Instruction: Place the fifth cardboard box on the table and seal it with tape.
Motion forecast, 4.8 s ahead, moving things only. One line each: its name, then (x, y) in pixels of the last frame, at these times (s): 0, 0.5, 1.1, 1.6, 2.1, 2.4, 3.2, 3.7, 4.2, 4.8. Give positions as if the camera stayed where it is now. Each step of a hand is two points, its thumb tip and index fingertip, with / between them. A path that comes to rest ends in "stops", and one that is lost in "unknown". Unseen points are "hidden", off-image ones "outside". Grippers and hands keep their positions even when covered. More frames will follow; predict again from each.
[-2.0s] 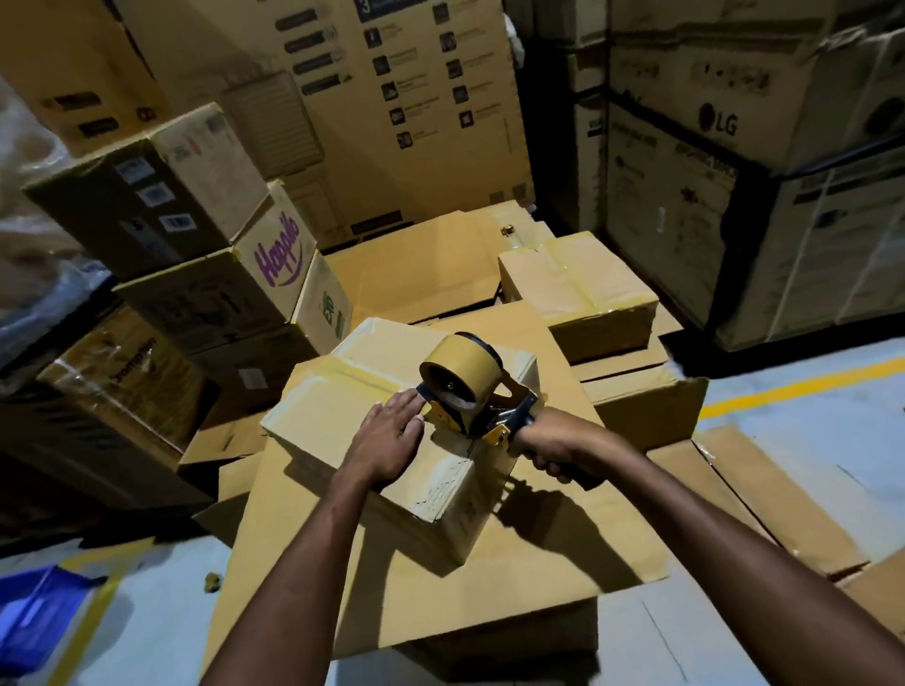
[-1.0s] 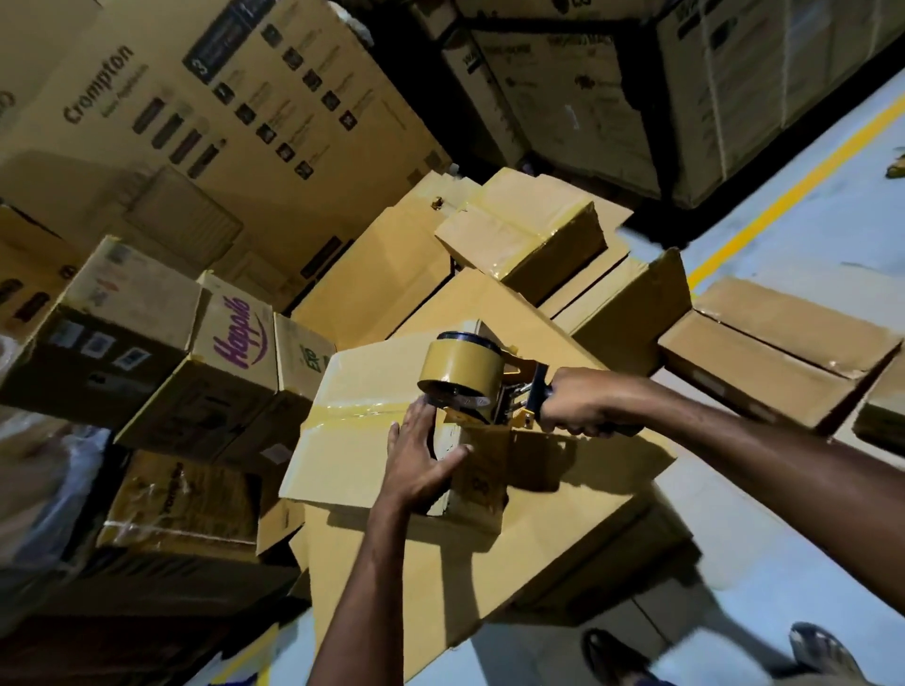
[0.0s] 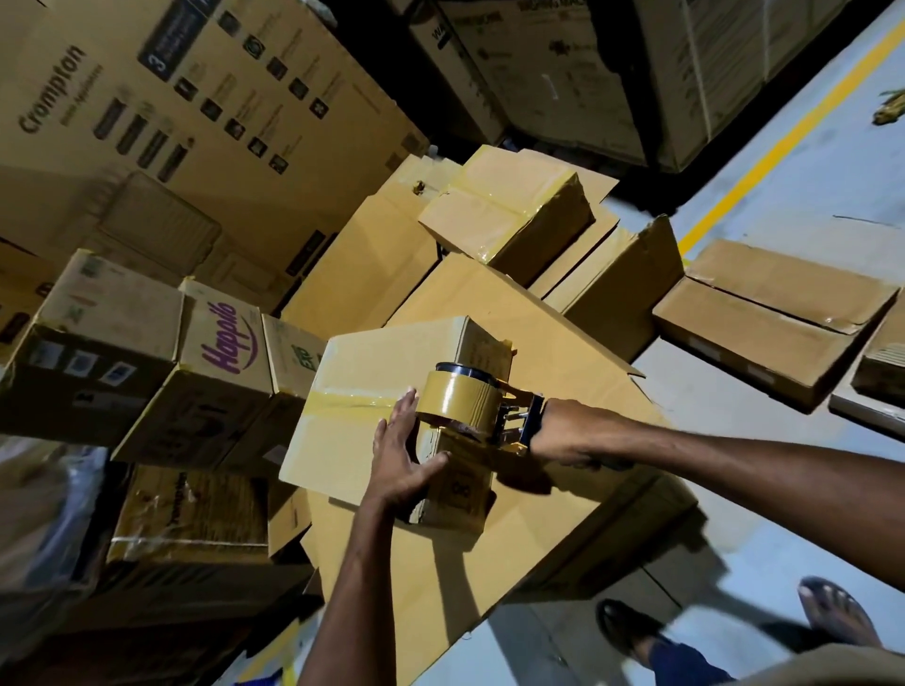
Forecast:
pale cardboard box: (389, 417) (383, 414) (364, 434) (364, 430) (361, 427) stops
orange and black tape dispenser: (491, 413) (518, 420) (506, 338) (510, 360) stops
left hand: (448, 453)/(420, 394) (438, 449)/(413, 390) (393, 504)/(367, 433) (395, 503)/(367, 432) (395, 502)/(366, 432) (396, 502)/(365, 432) (397, 507)/(365, 432) (371, 475)/(364, 434) (386, 473)/(365, 433) (367, 476)/(356, 440)
right hand: (541, 447)/(543, 454) (536, 472)/(552, 463) (489, 381)/(505, 373) (482, 392)/(519, 424) (408, 472)/(411, 474) (394, 477)/(401, 487) (391, 474)/(395, 481) (390, 474)/(396, 479) (408, 485)/(420, 489) (386, 447)/(395, 444)

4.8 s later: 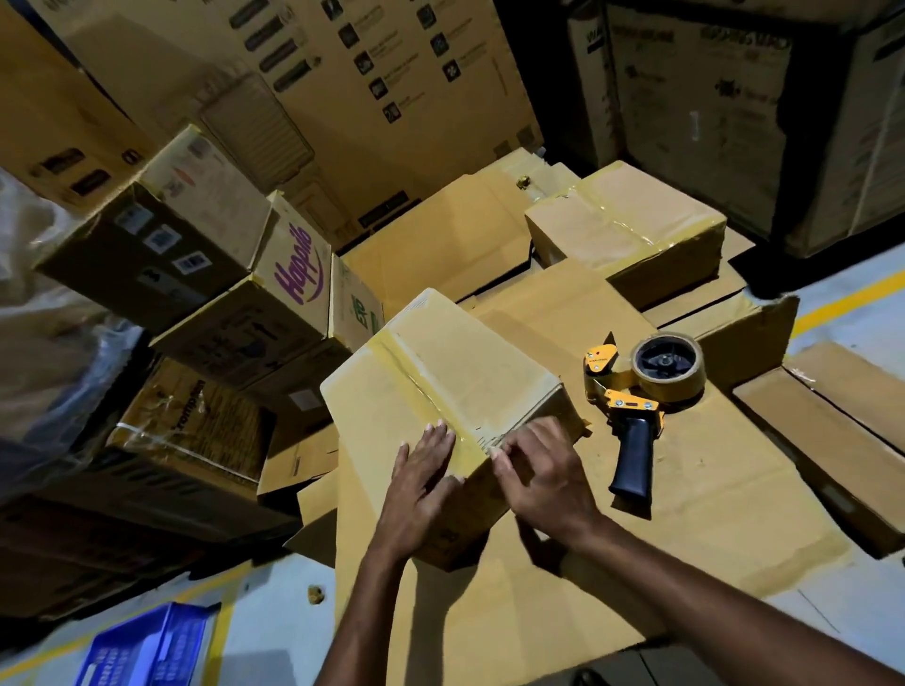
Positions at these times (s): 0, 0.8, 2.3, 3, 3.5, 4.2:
left hand: (458, 471)/(450, 425) (420, 400)/(414, 375) (382, 350)/(344, 351) (379, 344)/(350, 353) (371, 331)/(356, 355) (393, 349)/(370, 339)
right hand: (499, 449)/(508, 449) (440, 395)/(464, 350) (411, 345)/(445, 309) (384, 346)/(428, 299) (386, 343)/(430, 299) (456, 426)/(476, 354)

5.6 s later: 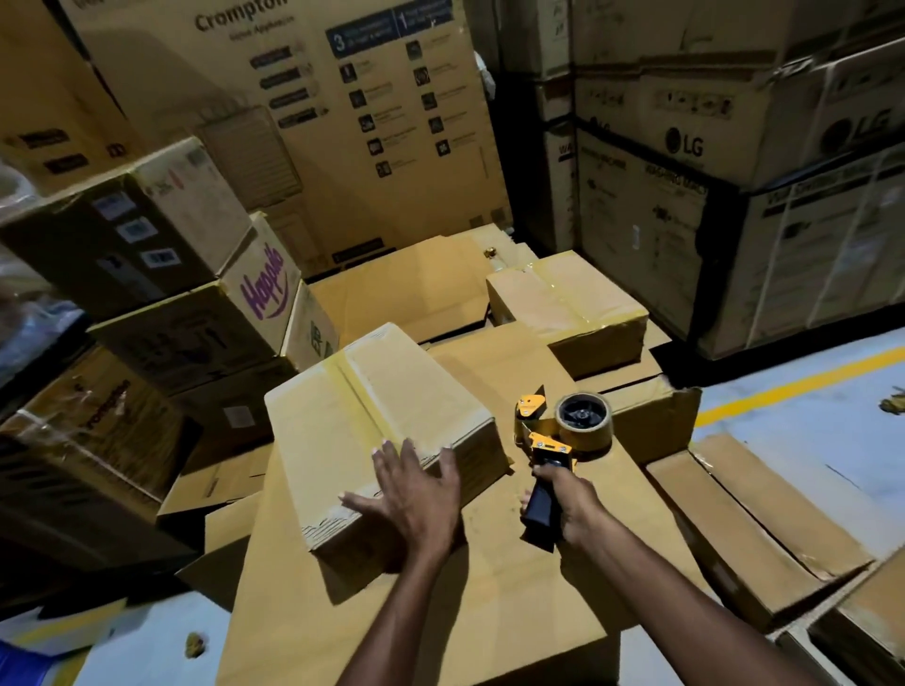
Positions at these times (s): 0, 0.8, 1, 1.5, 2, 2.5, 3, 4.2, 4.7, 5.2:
pale cardboard box: (385, 441) (375, 443) (366, 428) (380, 414) (358, 421) stops
orange and black tape dispenser: (559, 446) (575, 418) (565, 387) (468, 377) (376, 370) (325, 389) (313, 403) (327, 425) stops
left hand: (446, 448)/(415, 449) (493, 428)/(467, 431) (477, 443)/(445, 442) (394, 455)/(388, 426) (322, 450)/(302, 420) (267, 419)/(288, 438) (259, 438)/(262, 438) (259, 453)/(262, 460) (246, 449)/(248, 463) (255, 444)/(250, 472)
right hand: (530, 471)/(533, 486) (543, 442)/(560, 446) (536, 414)/(557, 422) (446, 415)/(467, 423) (345, 416)/(359, 420) (303, 434)/(312, 438) (297, 446)/(308, 453) (322, 464)/(331, 464) (321, 465)/(324, 464) (319, 465)/(333, 465)

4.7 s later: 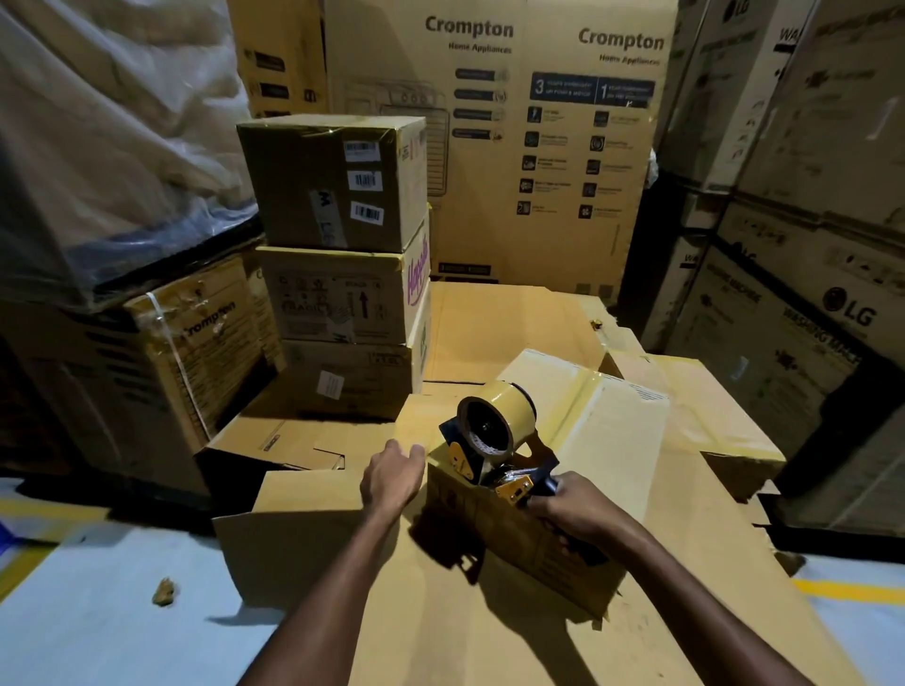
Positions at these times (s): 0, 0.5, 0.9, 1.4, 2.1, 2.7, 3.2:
pale cardboard box: (559, 467) (559, 467) (555, 467) (555, 461) (567, 465) (578, 463) (597, 463)
orange and black tape dispenser: (503, 455) (499, 453) (533, 466) (541, 474) (585, 499) (576, 501) (634, 537)
left hand: (417, 442)/(405, 455) (434, 442)/(409, 468) (434, 443)/(409, 466) (473, 465)/(413, 468) (485, 458)/(421, 481) (512, 503)/(456, 505) (539, 482)/(469, 518)
right hand: (527, 503)/(527, 503) (525, 502)/(531, 507) (563, 518)/(572, 525) (566, 517)/(570, 526) (621, 555)/(636, 568) (624, 562)/(626, 572) (709, 609)/(695, 606)

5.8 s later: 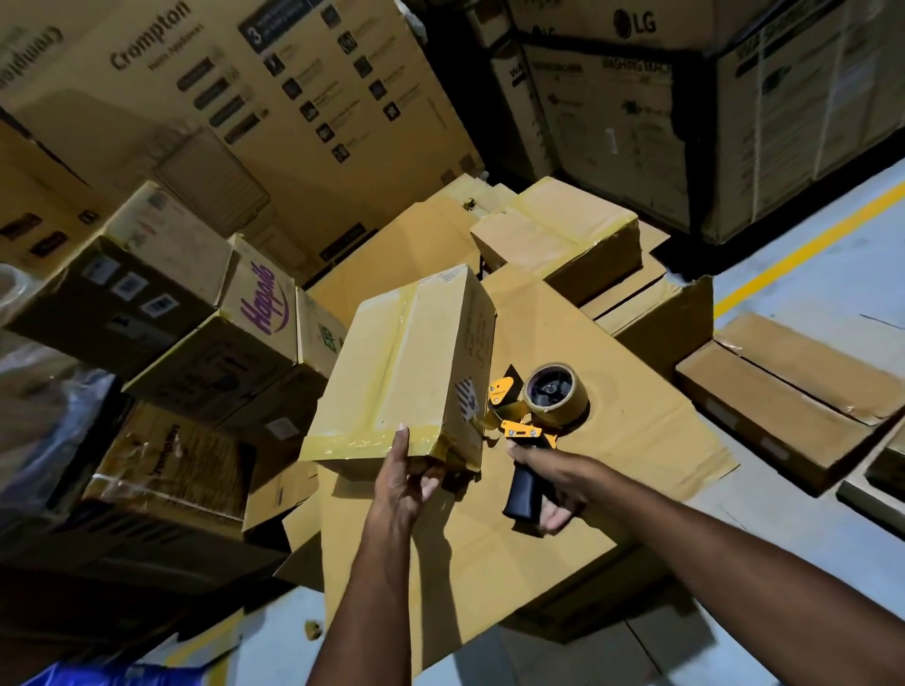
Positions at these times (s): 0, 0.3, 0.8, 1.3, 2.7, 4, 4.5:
pale cardboard box: (404, 375) (398, 378) (383, 387) (385, 385) (376, 392) stops
left hand: (413, 426)/(421, 444) (409, 431)/(428, 459) (403, 431)/(405, 434) (429, 441)/(412, 449) (377, 445)/(365, 449) (312, 457)/(299, 443) (309, 464)/(310, 460)
right hand: (506, 447)/(528, 495) (492, 426)/(527, 451) (442, 445)/(446, 438) (447, 452)/(454, 437) (394, 448)/(408, 419) (365, 446)/(387, 420) (366, 445)/(386, 419)

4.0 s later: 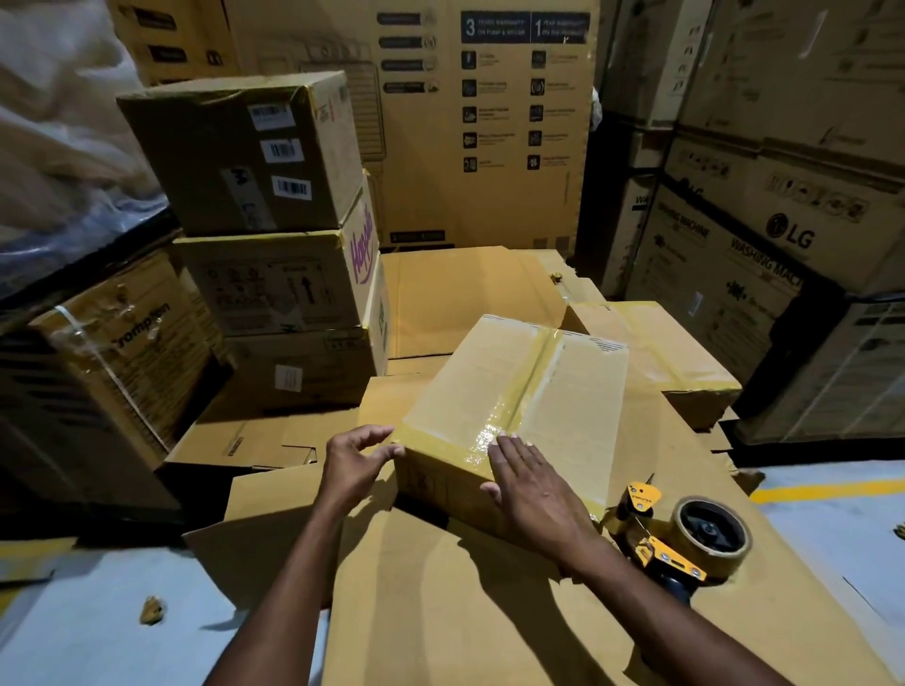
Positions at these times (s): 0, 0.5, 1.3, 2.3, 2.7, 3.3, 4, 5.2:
pale cardboard box: (516, 417) (516, 417) (520, 420) (478, 405) (468, 405) (467, 408) (471, 410) (506, 415)
left hand: (401, 451)/(394, 427) (389, 456)/(394, 452) (456, 448)/(405, 429) (473, 490)/(465, 466) (456, 496)/(450, 469) (415, 461)/(409, 417) (548, 512)/(519, 464) (493, 474)/(446, 441)
right hand: (484, 478)/(499, 457) (486, 477)/(500, 455) (560, 513)/(544, 466) (507, 454)/(496, 428) (554, 387)/(573, 368) (562, 428)/(589, 444) (572, 404)/(587, 385) (591, 454)/(607, 460)

